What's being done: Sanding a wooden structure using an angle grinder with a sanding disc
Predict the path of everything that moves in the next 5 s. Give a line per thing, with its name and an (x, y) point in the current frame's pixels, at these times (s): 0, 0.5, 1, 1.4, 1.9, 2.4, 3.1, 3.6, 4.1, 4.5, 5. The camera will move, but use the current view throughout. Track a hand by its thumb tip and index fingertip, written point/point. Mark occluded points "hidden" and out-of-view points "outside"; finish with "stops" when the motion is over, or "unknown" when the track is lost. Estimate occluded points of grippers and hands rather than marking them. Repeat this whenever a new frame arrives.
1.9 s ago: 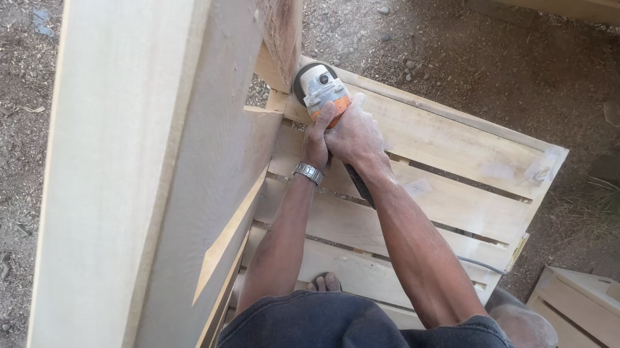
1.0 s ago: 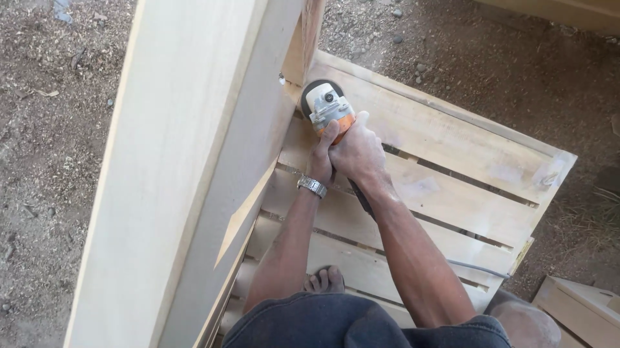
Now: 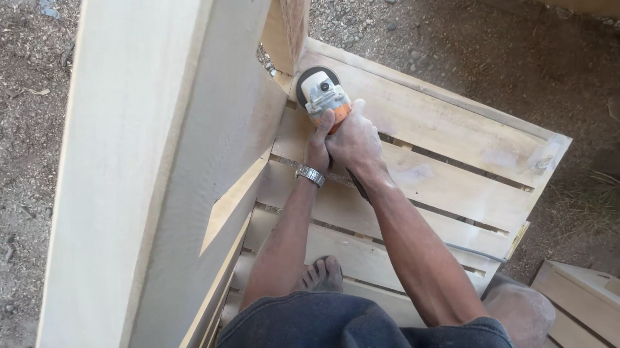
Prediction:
orange and silver angle grinder: (329, 108) (356, 122) (419, 147) (396, 138) (404, 149) (344, 86) (392, 104) (388, 104) (497, 133) (445, 104) (439, 106)
left hand: (331, 113)/(336, 111) (356, 129)/(362, 128) (423, 155)/(425, 157) (401, 145)/(406, 152) (417, 159)/(407, 165) (346, 86)/(352, 89) (396, 104)/(401, 112) (391, 129)/(394, 115) (524, 139)/(493, 148) (452, 109)/(447, 117) (447, 106)/(453, 113)
right hand: (324, 126)/(348, 119) (349, 142)/(375, 130) (420, 165)/(441, 152) (397, 161)/(407, 150) (396, 158)/(420, 157) (339, 107)/(358, 97) (389, 127)/(407, 117) (389, 128)/(394, 122) (484, 148)/(509, 144) (434, 115)/(443, 117) (428, 126)/(462, 110)

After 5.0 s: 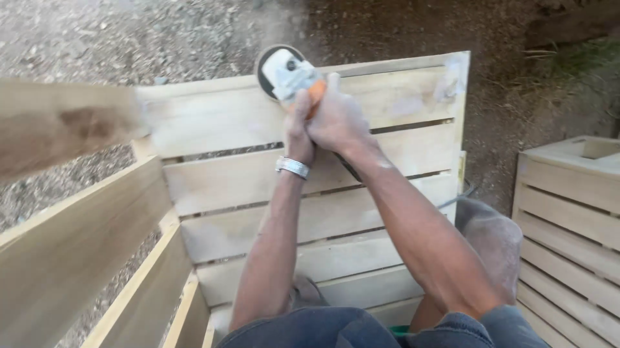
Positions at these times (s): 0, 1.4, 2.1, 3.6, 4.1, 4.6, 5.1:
orange and silver angle grinder: (302, 91) (360, 114) (475, 98) (425, 139) (447, 134) (399, 112) (412, 113)
left hand: (303, 93)/(319, 90) (365, 117)/(373, 117) (492, 99)/(475, 110) (430, 148)/(428, 149) (452, 142)/(449, 138) (404, 118)/(410, 121) (415, 121)/(423, 128)
right hand: (302, 117)/(334, 77) (364, 140)/(376, 121) (462, 112)/(487, 106) (425, 150)/(441, 144) (446, 145)/(468, 134) (395, 123)/(418, 116) (408, 122)/(431, 117)

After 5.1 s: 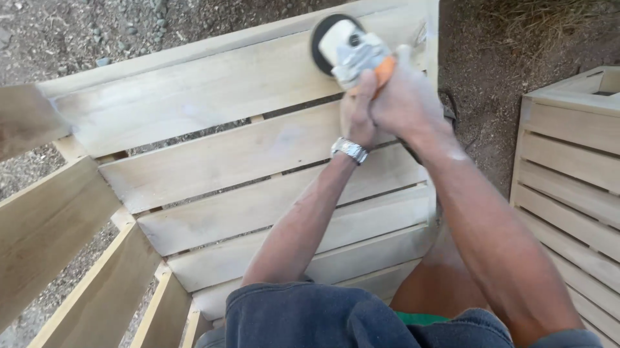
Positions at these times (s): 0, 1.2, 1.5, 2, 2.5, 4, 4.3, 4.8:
orange and silver angle grinder: (365, 68) (243, 86) (324, 81) (272, 116) (263, 110) (423, 66) (331, 96) (209, 189)
left hand: (367, 78)/(383, 86) (241, 90)/(266, 84) (331, 87)/(345, 94) (275, 123)/(292, 119) (268, 116)/(286, 112) (449, 75)/(429, 81) (339, 102)/(339, 100) (207, 193)/(226, 175)
right hand: (361, 80)/(388, 71) (249, 113)/(274, 85) (329, 109)/(348, 89) (275, 143)/(291, 117) (261, 136)/(284, 113) (397, 78)/(430, 63) (316, 108)/(341, 95) (198, 222)/(228, 187)

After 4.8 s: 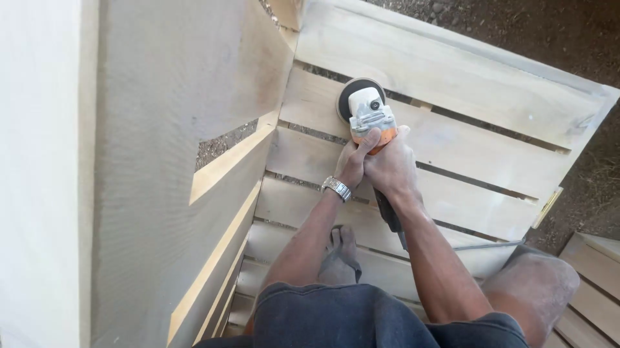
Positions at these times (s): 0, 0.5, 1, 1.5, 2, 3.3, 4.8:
orange and silver angle grinder: (374, 131) (334, 102) (317, 126) (309, 139) (328, 149) (446, 185) (389, 131)
left hand: (383, 131)/(378, 132) (334, 102)/(340, 106) (312, 122)/(324, 120) (304, 140)/(316, 137) (328, 148)/(338, 147) (460, 200)/(439, 194) (386, 131)/(394, 149)
right hand: (354, 149)/(388, 139) (313, 123)/(353, 106) (300, 148)/(335, 130) (297, 167)/(334, 141) (316, 175)/(350, 152) (431, 196)/(453, 190) (371, 150)/(395, 139)

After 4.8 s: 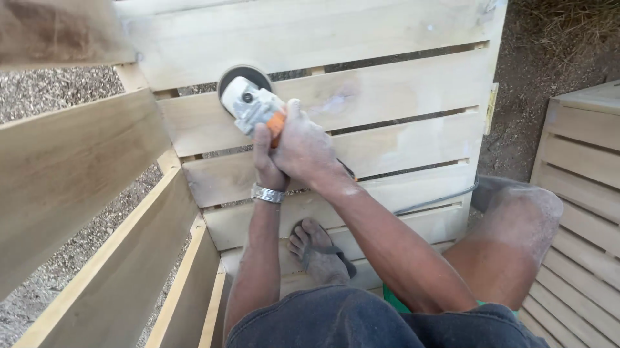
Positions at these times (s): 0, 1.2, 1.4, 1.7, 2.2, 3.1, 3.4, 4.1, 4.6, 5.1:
orange and silver angle grinder: (265, 121) (281, 136) (347, 134) (423, 120) (318, 121) (479, 84) (472, 97) (470, 105) (326, 148) (414, 132)
left hand: (253, 127)/(274, 140) (279, 150)/(290, 130) (349, 140)/(366, 145) (440, 129)/(422, 124) (313, 134)/(324, 118) (504, 88)/(470, 97) (493, 104)/(463, 107) (488, 112)/(457, 109) (315, 161)/(339, 143) (432, 141)/(423, 134)
right hand: (264, 146)/(285, 120) (288, 160)/(305, 136) (350, 156)/(371, 134) (411, 133)/(434, 128) (330, 139)/(342, 112) (479, 88)/(486, 95) (474, 102)/(480, 111) (467, 108)/(481, 114) (340, 162)/(349, 131) (416, 141)/(418, 142)

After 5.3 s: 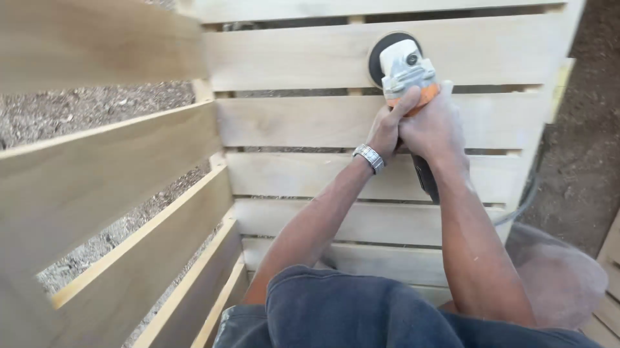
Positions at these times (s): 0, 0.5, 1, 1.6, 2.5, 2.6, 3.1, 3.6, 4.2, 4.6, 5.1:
orange and silver angle grinder: (411, 88) (274, 109) (263, 127) (264, 116) (272, 127) (268, 124) (262, 131) (364, 153) (290, 146) (344, 158) (307, 163)
left hand: (424, 96)/(425, 96) (275, 112)/(290, 108) (263, 131)/(275, 126) (263, 118)/(278, 115) (273, 129)/(285, 125) (267, 125)/(281, 121) (256, 128)/(276, 128) (374, 159)/(377, 158) (289, 148)/(310, 155) (356, 163)/(358, 161) (298, 166)/(324, 163)
right hand: (402, 101)/(429, 99) (261, 136)/(294, 116) (250, 153)/(279, 135) (254, 142)/(282, 124) (259, 151)/(286, 135) (255, 149)/(285, 133) (248, 153)/(282, 136) (344, 166)/(372, 164) (277, 161)/(310, 148) (329, 168)/(354, 163) (301, 188)/(327, 162)

